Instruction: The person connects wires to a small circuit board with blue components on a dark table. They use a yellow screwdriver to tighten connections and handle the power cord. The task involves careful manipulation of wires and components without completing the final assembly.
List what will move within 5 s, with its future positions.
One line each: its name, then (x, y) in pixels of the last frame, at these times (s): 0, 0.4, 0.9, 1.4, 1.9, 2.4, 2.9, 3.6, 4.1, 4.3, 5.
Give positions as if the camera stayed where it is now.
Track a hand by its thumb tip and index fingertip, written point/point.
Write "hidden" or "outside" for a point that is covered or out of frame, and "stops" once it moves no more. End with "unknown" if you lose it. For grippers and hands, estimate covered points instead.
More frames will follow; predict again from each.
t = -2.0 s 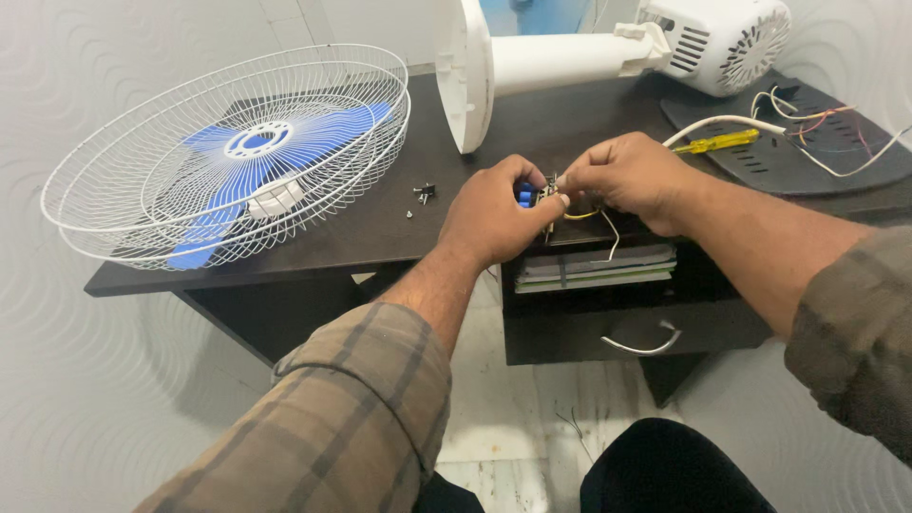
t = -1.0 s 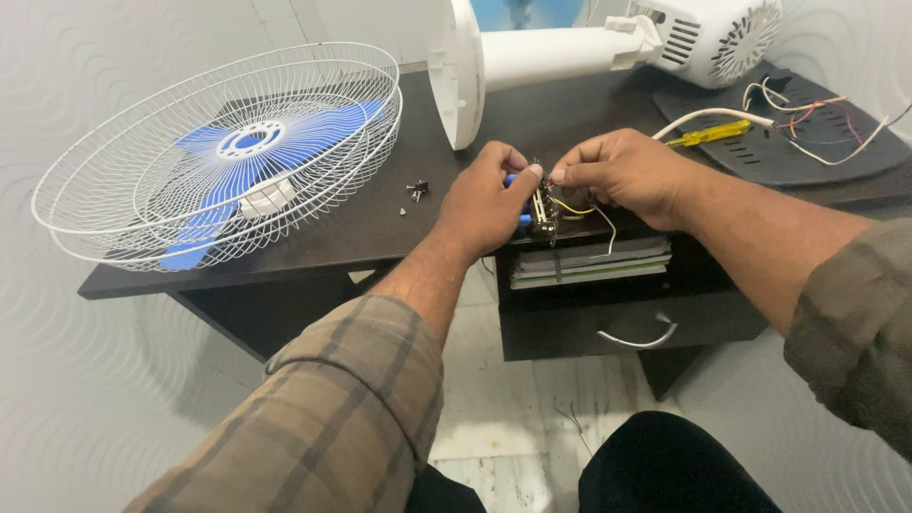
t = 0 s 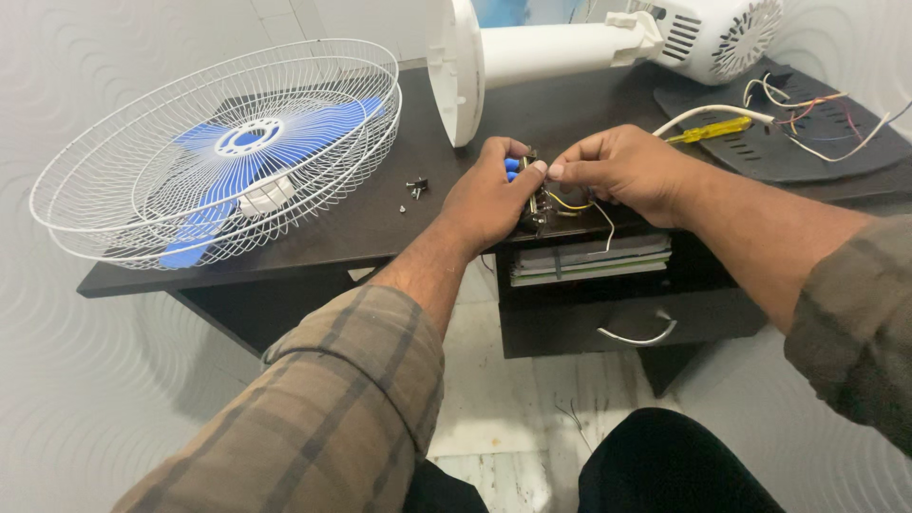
left hand: (543, 166)/(520, 154) (551, 171)/(530, 155) (545, 181)/(528, 155) (555, 183)/(532, 154) (553, 182)/(529, 156) (560, 185)/(534, 157) (534, 173)/(511, 151) (520, 214)/(509, 152) (518, 204)/(503, 152) (517, 207)/(506, 155) (532, 216)/(519, 146)
right hand: (549, 173)/(548, 182) (557, 171)/(555, 181) (567, 157)/(557, 179) (563, 169)/(559, 184) (569, 163)/(561, 176) (561, 167)/(560, 182) (606, 128)/(603, 134) (626, 153)/(621, 136) (611, 238)/(595, 222) (597, 215)/(596, 211) (586, 150)/(584, 156)

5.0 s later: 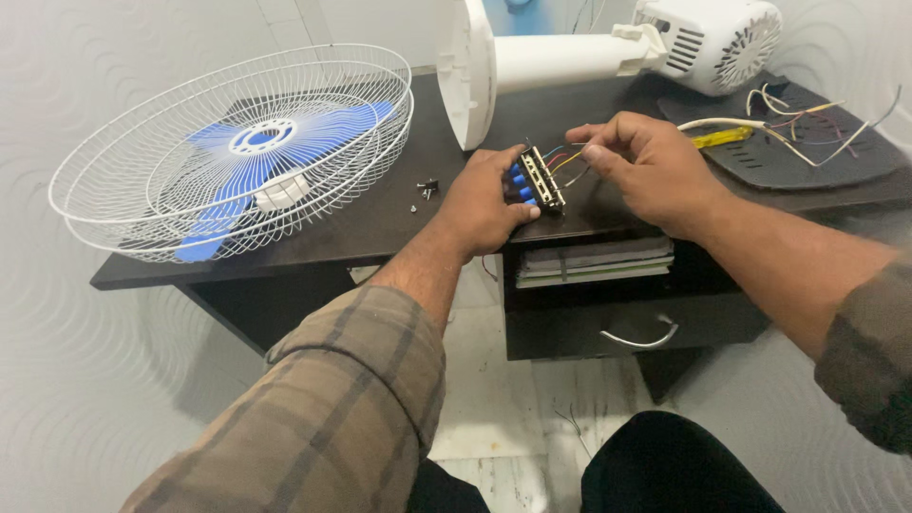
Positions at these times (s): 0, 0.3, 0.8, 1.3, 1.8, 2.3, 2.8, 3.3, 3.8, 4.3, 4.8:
switch board with blue buttons: (536, 181) (548, 181) (558, 190) (558, 190) (556, 190) (551, 185) (547, 192) (546, 197) (541, 205) (540, 212) (540, 212)
white cable with colored wires: (695, 124) (697, 113) (694, 112) (693, 111) (694, 114) (698, 111) (693, 113) (694, 114) (695, 116) (711, 117) (620, 165)
left hand: (535, 216)/(523, 147) (546, 218)/(545, 150) (557, 223)/(550, 163) (559, 224)/(550, 166) (550, 224)/(543, 174) (556, 199)/(545, 187) (553, 182)/(547, 181) (535, 174)/(540, 183) (551, 166)/(538, 145) (573, 153)/(566, 152) (568, 134)/(564, 130)
right hand: (589, 152)/(587, 158) (586, 149)/(583, 151) (582, 159)/(576, 158) (579, 165)/(577, 167) (583, 157)/(578, 156) (568, 179)/(567, 175) (564, 182)/(558, 180) (562, 186)/(558, 184) (572, 166)/(568, 166) (588, 156)/(581, 155) (583, 145)/(584, 131)

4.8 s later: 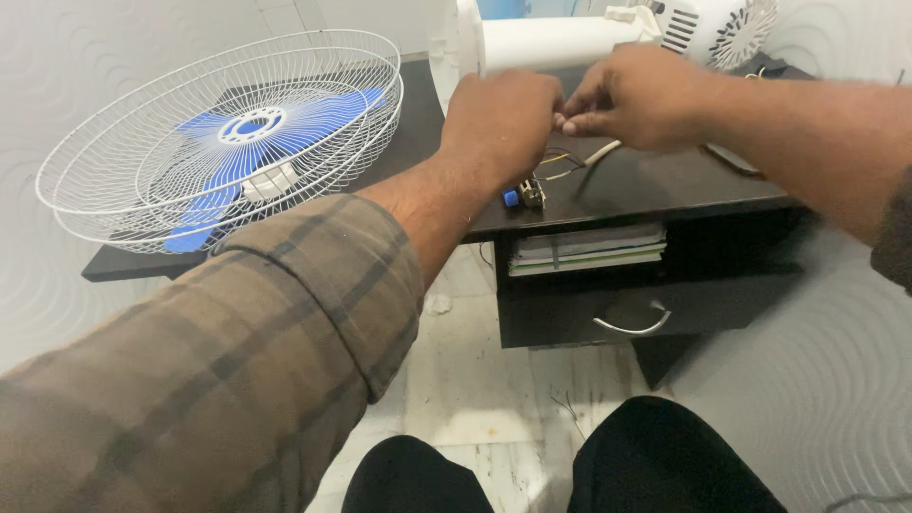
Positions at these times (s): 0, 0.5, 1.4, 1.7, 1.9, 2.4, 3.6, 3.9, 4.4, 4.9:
switch board with blue buttons: (526, 194) (526, 194) (526, 194) (512, 167) (514, 173) (517, 157) stops
white cable with colored wires: (606, 150) (585, 151) (584, 148) (584, 152) (587, 151) (689, 104) (677, 110) stops
left hand: (555, 120)/(551, 117) (548, 118)/(534, 133) (539, 121)/(536, 131) (551, 192)/(497, 161) (544, 212)/(503, 183) (538, 208)/(505, 128) (540, 211)/(500, 141) (540, 210)/(501, 138) (544, 210)/(505, 138) (545, 211)/(510, 141)
right hand: (571, 132)/(572, 119) (575, 135)/(575, 120) (569, 137)/(568, 123) (580, 130)/(577, 126) (578, 133)/(571, 128) (556, 144)/(553, 136) (541, 141)/(543, 140) stops

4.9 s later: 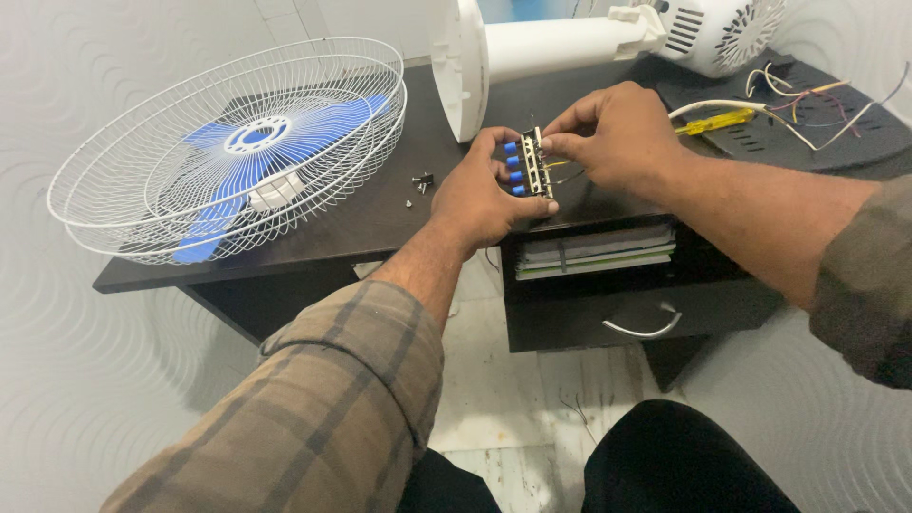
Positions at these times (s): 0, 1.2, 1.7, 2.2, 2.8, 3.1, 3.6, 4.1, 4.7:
switch board with blue buttons: (530, 165) (547, 194) (550, 198) (542, 195) (545, 196) (546, 196) (549, 203) (550, 196) (552, 191)
white cable with colored wires: (694, 105) (701, 101) (705, 96) (701, 101) (693, 95) (698, 93) (705, 91) stops
left hand: (553, 215)/(516, 142) (538, 172)/(531, 169) (536, 163)/(521, 172) (530, 158)/(538, 183) (540, 160)/(543, 173) (544, 159)/(541, 174) (548, 168)/(543, 174) (546, 179)/(546, 174) (546, 176)/(532, 165)
right hand: (547, 145)/(552, 138) (560, 170)/(551, 159) (558, 164)/(548, 155) (554, 166)/(548, 159) (555, 163)/(551, 162) (552, 161)/(543, 151) (543, 155)/(558, 168) (561, 160)/(556, 149) (560, 146)/(555, 151)

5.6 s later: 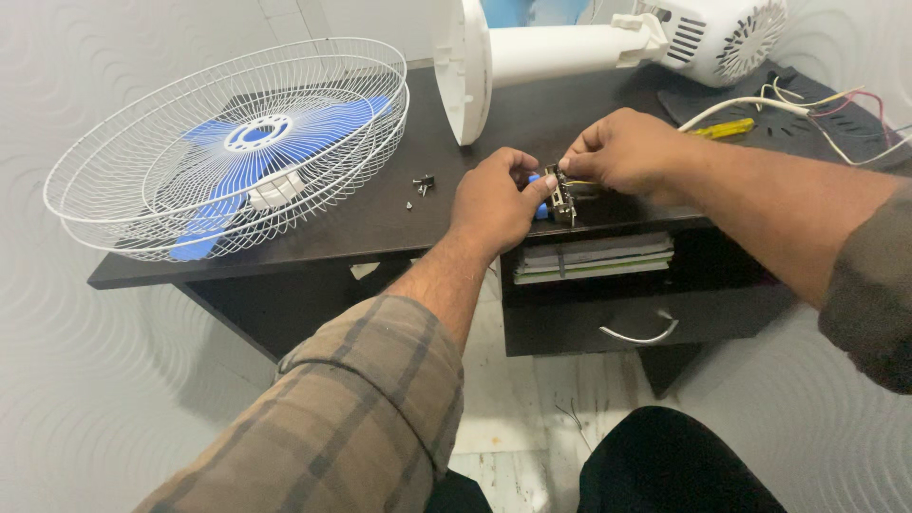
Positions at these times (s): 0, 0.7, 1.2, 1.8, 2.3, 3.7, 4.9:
switch board with blue buttons: (554, 197) (556, 198) (567, 193) (572, 207) (537, 214) (475, 197) (481, 202)
white cable with colored wires: (720, 105) (723, 98) (803, 107) (773, 149) (773, 149) (648, 152) (634, 134)
left hand: (553, 183)/(529, 170) (553, 185)/(531, 172) (577, 222)/(524, 156) (583, 261)/(520, 184) (540, 239)/(525, 193) (527, 244)/(498, 203) (530, 253)/(503, 205)
right hand: (565, 166)/(571, 178) (560, 166)/(568, 182) (608, 134)/(591, 148) (646, 223)/(649, 185) (632, 253)/(620, 204) (749, 168)/(761, 158) (709, 79)/(709, 101)

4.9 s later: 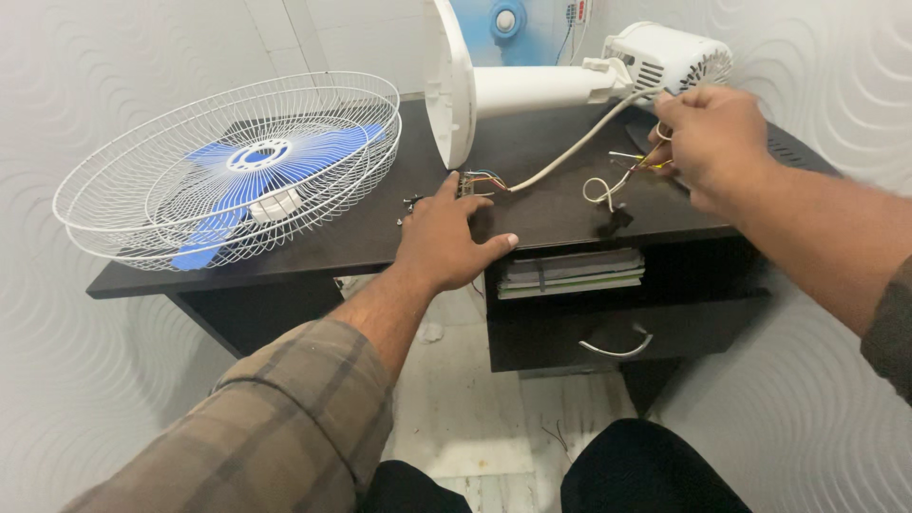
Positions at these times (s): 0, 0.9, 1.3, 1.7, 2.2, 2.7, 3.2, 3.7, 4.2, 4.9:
switch board with blue buttons: (463, 187) (487, 156) (487, 156) (487, 156) (487, 156) (487, 156) (507, 151) (552, 142) (576, 131) (733, 132)
white cable with colored wires: (587, 137) (615, 151) (604, 159) (586, 154) (564, 153) (596, 176) (610, 183) (608, 194) (606, 195) (669, 187)
left hand: (510, 247)/(487, 206) (529, 216)/(525, 180) (601, 245)/(585, 143) (575, 218)/(561, 164) (564, 204)/(556, 196) (500, 195)/(501, 198) (480, 198)/(487, 194) (458, 226)/(463, 223) (450, 228)/(459, 227) (493, 220)/(507, 198)
right hand: (661, 100)/(662, 119) (710, 144)/(701, 156) (659, 143)/(638, 155) (617, 153)/(579, 165) (583, 160)/(574, 170) (607, 170)/(603, 175) (610, 157)/(608, 169) (615, 166)/(608, 175) (624, 154)/(622, 153) (704, 161)/(704, 155)

